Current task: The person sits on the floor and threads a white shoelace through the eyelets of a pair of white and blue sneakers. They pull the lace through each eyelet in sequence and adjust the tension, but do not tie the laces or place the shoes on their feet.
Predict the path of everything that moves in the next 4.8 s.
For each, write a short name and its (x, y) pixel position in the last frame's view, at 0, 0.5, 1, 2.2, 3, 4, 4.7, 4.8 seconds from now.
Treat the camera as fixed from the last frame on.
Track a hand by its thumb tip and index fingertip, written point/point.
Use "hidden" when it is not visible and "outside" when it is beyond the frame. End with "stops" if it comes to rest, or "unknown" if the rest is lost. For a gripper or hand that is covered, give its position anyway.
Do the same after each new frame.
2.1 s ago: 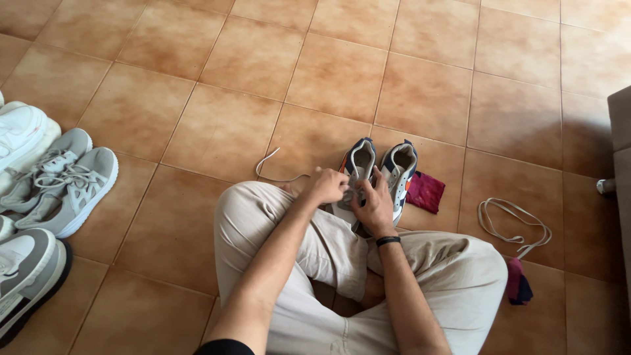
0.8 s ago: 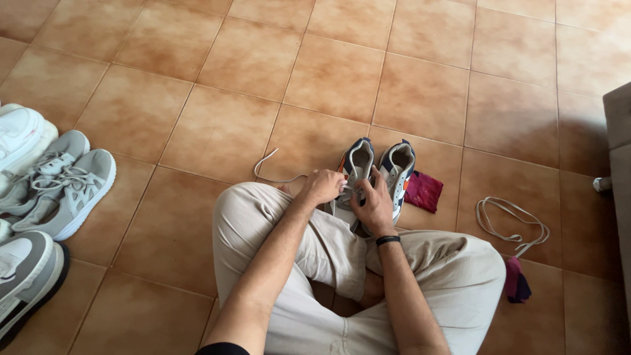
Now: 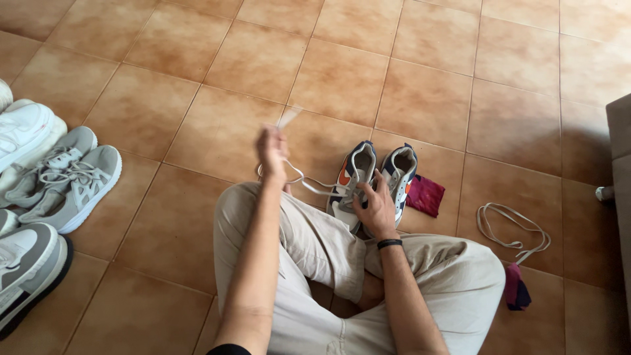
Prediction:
white shoelace: (302, 179) (284, 181) (280, 174) (279, 174) (287, 174) (290, 173) (355, 196) (359, 195)
left hand: (269, 126)/(276, 139) (199, 128)/(191, 128) (342, 177)/(361, 171) (339, 179)/(347, 179) stops
right hand: (354, 197)/(359, 184) (355, 197)/(359, 183) (353, 197)/(357, 185) (355, 199)/(361, 195) (357, 198)/(366, 198) (363, 200)/(371, 197) (359, 193)/(366, 195) (366, 191)/(368, 192)

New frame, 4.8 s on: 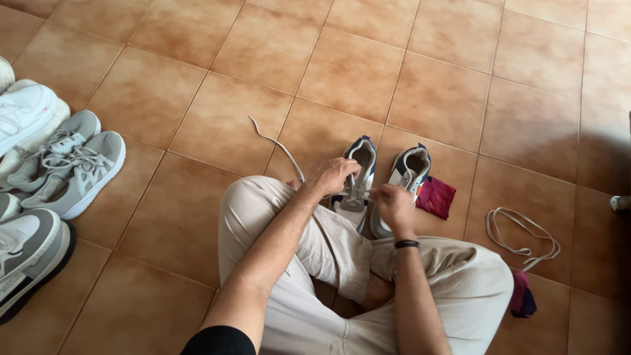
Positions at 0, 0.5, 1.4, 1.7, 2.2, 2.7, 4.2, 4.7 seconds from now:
white shoelace: (366, 194) (379, 195) (387, 193) (375, 189) (358, 190) (359, 192) (349, 192) (355, 193)
left hand: (345, 178)/(353, 177) (347, 179)/(353, 178) (343, 171)/(354, 161) (348, 179)/(351, 173) (354, 186)/(361, 181) (360, 192)/(359, 188) (343, 190)/(342, 188) (351, 189)/(348, 187)
right hand: (373, 190)/(376, 192) (438, 190)/(433, 197) (596, 253)/(587, 244) (418, 193)/(429, 182) (357, 203)/(366, 168) (363, 200)/(368, 180) (355, 203)/(369, 186) (355, 203)/(367, 185)

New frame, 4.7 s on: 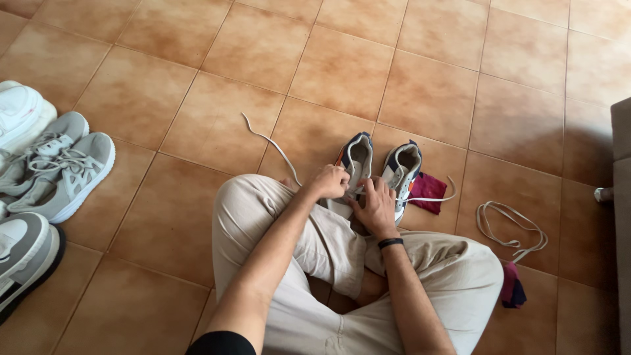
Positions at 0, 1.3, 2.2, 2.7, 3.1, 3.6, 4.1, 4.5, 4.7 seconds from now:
white shoelace: (348, 191) (347, 192) (324, 177) (300, 183) (301, 183) (301, 182) (302, 179) (315, 177) (294, 172)
left hand: (344, 187)/(342, 185) (345, 186)/(342, 186) (309, 166)/(308, 166) (345, 189)/(343, 169) (344, 186)/(346, 178) (330, 190)/(331, 176) (339, 182)/(337, 183) (303, 165)/(303, 163) (265, 144)/(264, 138)

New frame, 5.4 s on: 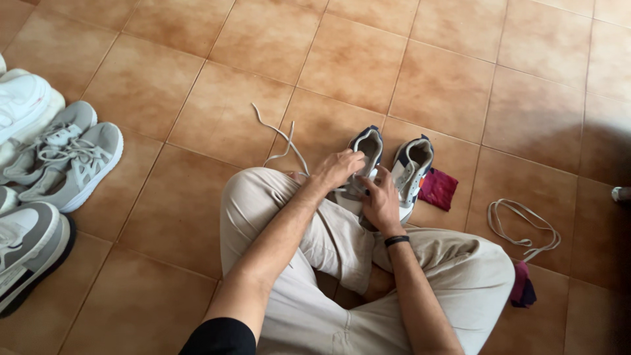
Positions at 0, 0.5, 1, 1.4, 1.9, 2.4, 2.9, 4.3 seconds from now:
white shoelace: (295, 152) (298, 154) (304, 157) (305, 160) (361, 191) (365, 192) (365, 192) (355, 195)
left hand: (354, 169)/(358, 168) (350, 170)/(355, 172) (350, 176)/(356, 178) (345, 177)/(351, 179) stops
right hand: (362, 196)/(360, 179) (365, 192)/(364, 188) (358, 193)/(363, 190) (369, 196)/(372, 196) (383, 192)/(383, 195) (401, 192)/(403, 200) (393, 192)/(398, 194) (372, 191)/(371, 186)

